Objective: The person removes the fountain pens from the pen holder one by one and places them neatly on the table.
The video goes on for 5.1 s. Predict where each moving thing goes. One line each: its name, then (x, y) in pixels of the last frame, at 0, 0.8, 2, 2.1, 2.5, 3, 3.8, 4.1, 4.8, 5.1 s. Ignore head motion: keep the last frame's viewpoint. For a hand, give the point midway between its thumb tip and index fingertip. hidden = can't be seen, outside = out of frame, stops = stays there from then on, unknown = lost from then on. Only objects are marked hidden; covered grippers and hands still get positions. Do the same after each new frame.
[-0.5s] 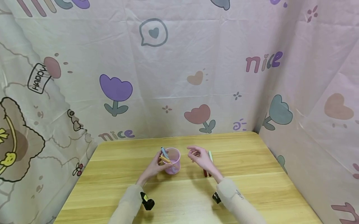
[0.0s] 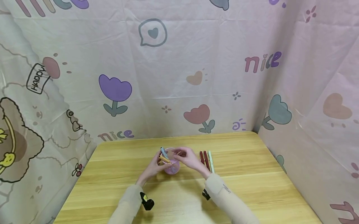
yellow fountain pen: (166, 161) (165, 160) (173, 155) (174, 155) (177, 149) (181, 143) (189, 141) (197, 142) (213, 151) (215, 154)
right hand: (169, 155) (157, 160) (167, 149) (168, 147) (174, 139) (179, 136) (187, 135) (195, 136) (210, 149) (212, 152)

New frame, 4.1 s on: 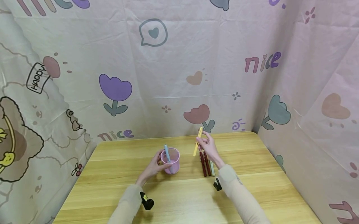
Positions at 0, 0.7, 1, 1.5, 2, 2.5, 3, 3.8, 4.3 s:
yellow fountain pen: (197, 142) (213, 151) (215, 154) (217, 159) (217, 162) stops
right hand: (195, 135) (210, 149) (212, 152) (213, 157) stops

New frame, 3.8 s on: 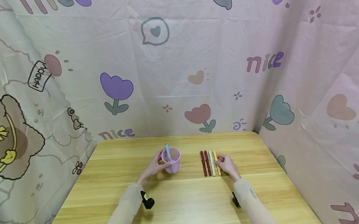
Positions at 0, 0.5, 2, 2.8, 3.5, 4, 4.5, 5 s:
light blue fountain pen: (169, 155) (169, 155) (169, 155) (169, 155) (174, 157) (175, 157) (180, 148) (183, 144)
right hand: (213, 160) (212, 159) (174, 149) (163, 147) (166, 150) (169, 155) (175, 142) (179, 141)

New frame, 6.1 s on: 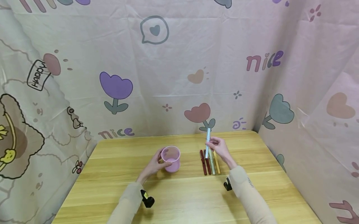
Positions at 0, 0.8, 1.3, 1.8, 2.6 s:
light blue fountain pen: (208, 143) (222, 155) (223, 161) stops
right hand: (203, 143) (217, 154) (218, 159) stops

